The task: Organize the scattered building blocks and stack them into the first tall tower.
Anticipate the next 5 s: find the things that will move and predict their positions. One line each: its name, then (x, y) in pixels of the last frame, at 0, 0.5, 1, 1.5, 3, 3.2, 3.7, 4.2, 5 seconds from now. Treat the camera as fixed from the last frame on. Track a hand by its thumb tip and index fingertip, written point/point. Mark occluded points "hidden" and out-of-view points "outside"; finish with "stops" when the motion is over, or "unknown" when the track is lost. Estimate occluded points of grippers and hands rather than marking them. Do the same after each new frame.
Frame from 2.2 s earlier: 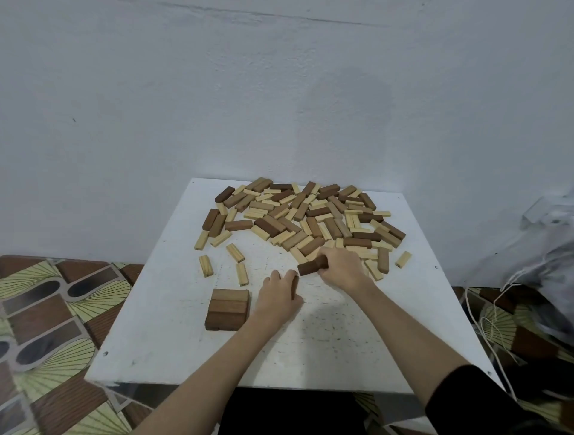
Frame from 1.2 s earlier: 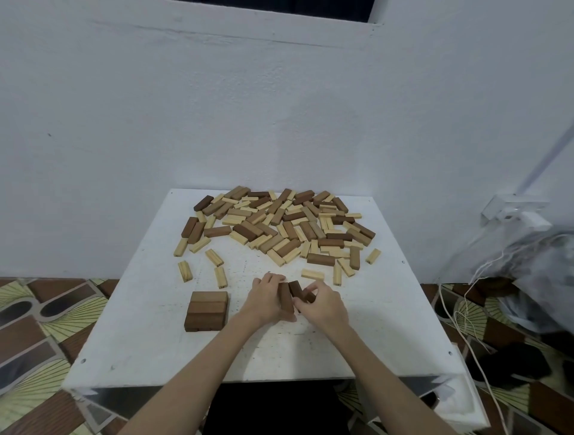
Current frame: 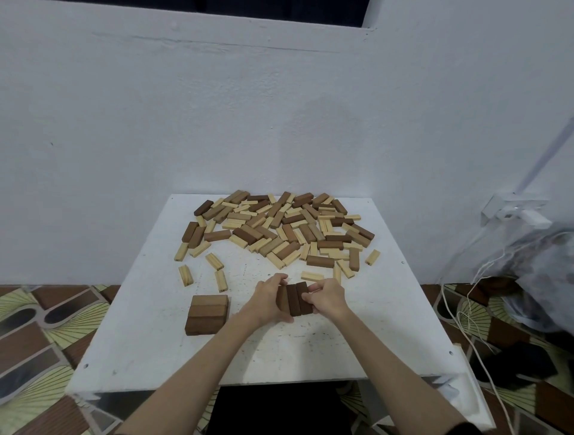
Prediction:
medium brown wooden block: (283, 299) (283, 298) (283, 299) (283, 299) (283, 298) (283, 297) (272, 294) (230, 296) (196, 306)
dark brown wooden block: (293, 300) (294, 299) (294, 300) (293, 300) (293, 299) (293, 298) (283, 295) (241, 298) (207, 307)
dark brown wooden block: (304, 298) (304, 298) (305, 299) (305, 299) (304, 298) (304, 298) (294, 295) (253, 297) (219, 306)
left hand: (295, 321)/(286, 277) (293, 321)/(288, 276) (292, 316)/(282, 270) (294, 316)/(286, 269) (297, 315)/(290, 271) (295, 315)/(289, 272) (287, 314)/(282, 267) (246, 316)/(242, 266) (207, 325)/(209, 276)
right hand: (302, 295)/(306, 292) (304, 298)/(309, 292) (308, 290)/(313, 279) (299, 322)/(300, 270) (292, 315)/(294, 269) (291, 316)/(293, 269) (277, 314)/(279, 264) (235, 318)/(237, 265) (201, 325)/(205, 273)

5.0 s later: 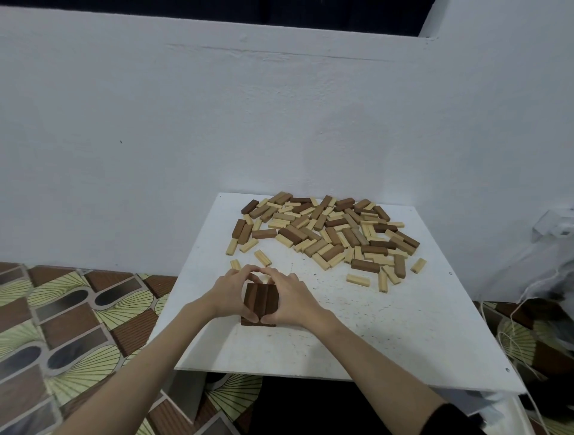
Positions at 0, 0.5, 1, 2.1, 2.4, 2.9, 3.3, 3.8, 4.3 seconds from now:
left hand: (261, 317)/(262, 271) (262, 322)/(263, 268) (259, 324)/(263, 268) (261, 322)/(260, 263) (261, 321)/(260, 262) (264, 321)/(263, 262) (250, 313)/(243, 252) (250, 261)/(234, 278) (255, 261)/(237, 277)
right hand: (257, 316)/(260, 267) (261, 324)/(262, 267) (262, 320)/(258, 267) (250, 322)/(255, 263) (250, 322)/(258, 260) (253, 326)/(260, 258) (277, 316)/(290, 248) (278, 254)/(289, 273) (274, 253)/(282, 273)

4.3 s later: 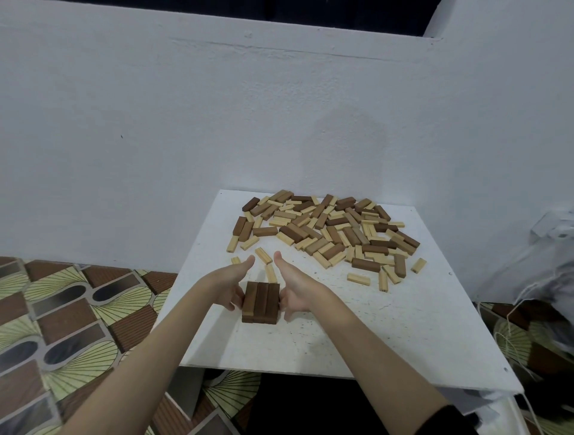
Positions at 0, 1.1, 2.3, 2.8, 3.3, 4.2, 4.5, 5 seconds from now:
left hand: (257, 258)/(239, 274) (253, 258)/(238, 274) (257, 321)/(259, 268) (258, 320)/(260, 268) (260, 320)/(260, 269) (260, 322)/(260, 265) (261, 326)/(261, 264) (243, 264)/(236, 289)
right hand: (276, 251)/(283, 271) (280, 256)/(280, 283) (267, 321)/(259, 256) (265, 321)/(259, 255) (263, 322)/(260, 255) (261, 323)/(262, 255) (262, 330)/(266, 255) (296, 291)/(297, 297)

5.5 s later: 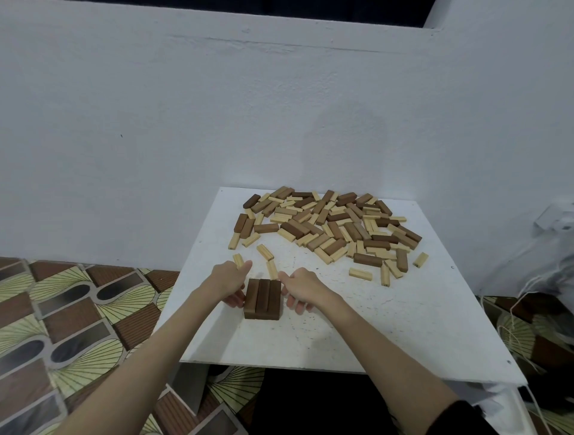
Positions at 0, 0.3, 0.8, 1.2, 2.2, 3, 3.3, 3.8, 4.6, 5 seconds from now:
tan wooden block: (317, 241) (317, 241) (317, 241) (317, 241) (317, 241) hidden hidden (308, 234) (332, 290) (339, 310)
reddish brown wooden block: (335, 247) (335, 247) (335, 247) (335, 247) (335, 247) (335, 247) (335, 247) (333, 248) (349, 278) (342, 292)
brown wooden block: (368, 260) (368, 260) (368, 260) (368, 260) (368, 260) (365, 261) (363, 244) (362, 258) (361, 285) (357, 292)
left hand: (250, 259)/(244, 289) (262, 272)/(248, 266) (264, 315)/(261, 258) (266, 316)/(265, 261) (323, 256)/(322, 254) (309, 249)/(315, 236) (310, 245)/(303, 230) (313, 237)/(304, 226) (325, 295)/(327, 271) (338, 313)/(335, 268)
right hand: (282, 271)/(286, 293) (278, 283)/(283, 276) (255, 319)/(264, 253) (254, 316)/(263, 256) (364, 269)/(359, 265) (367, 262)/(363, 248) (356, 250)/(356, 236) (321, 253)/(341, 248) (351, 293)/(344, 263) (355, 301)/(340, 276)

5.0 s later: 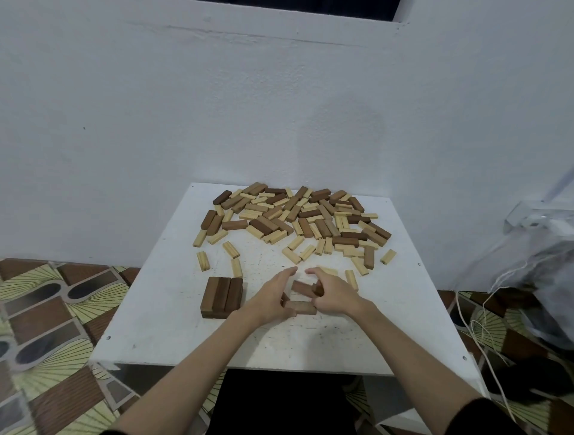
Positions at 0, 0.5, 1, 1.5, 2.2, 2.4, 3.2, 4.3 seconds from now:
tan wooden block: (300, 308) (300, 304) (299, 305) (299, 302) (304, 298) stops
brown wooden block: (319, 290) (320, 280) (313, 281) (305, 282) (307, 278) (303, 277) stops
left hand: (298, 311)/(298, 265) (297, 308)/(298, 275) (295, 309)/(296, 276) (292, 308)/(292, 274) (299, 302)/(286, 271) (298, 301)/(286, 273) (295, 296)/(283, 273) (291, 292)/(280, 272)
right hand: (316, 299)/(303, 273) (315, 293)/(311, 273) (323, 288)/(309, 273) (324, 285)/(305, 269) (330, 289)/(325, 272) (325, 289)/(320, 273) stops

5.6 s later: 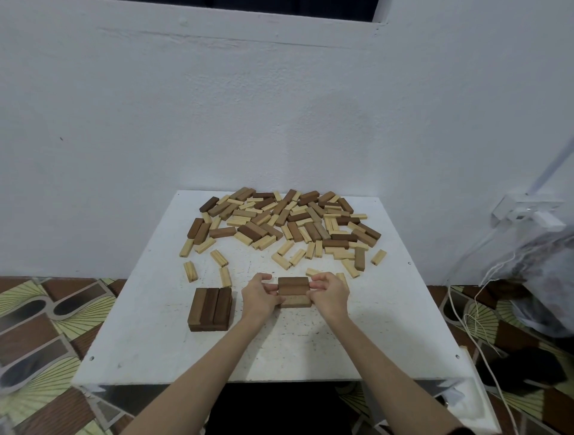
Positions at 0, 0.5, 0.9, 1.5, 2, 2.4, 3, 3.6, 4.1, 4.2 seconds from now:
tan wooden block: (295, 301) (295, 301) (295, 301) (284, 291) (249, 291) (227, 297) (210, 312) stops
reddish brown wooden block: (293, 291) (293, 290) (294, 290) (283, 280) (249, 279) (227, 286) (212, 299) stops
brown wooden block: (293, 282) (293, 281) (294, 281) (283, 271) (249, 269) (227, 275) (212, 288) stops
left hand: (282, 299)/(271, 279) (282, 300)/(271, 280) (283, 299)/(271, 278) (271, 290)/(259, 268) (237, 287)/(227, 265) (212, 296)/(205, 271) (194, 310)/(190, 283) (196, 310)/(192, 284) (208, 334)/(216, 262) (209, 333)/(217, 260)
right hand: (311, 294)/(312, 280) (311, 296)/(313, 282) (310, 295)/(314, 280) (299, 284)/(304, 270) (266, 282)/(271, 267) (244, 288)/(250, 274) (226, 303)/(233, 288) (227, 302)/(233, 288) (219, 333)/(220, 255) (215, 336)/(215, 254)

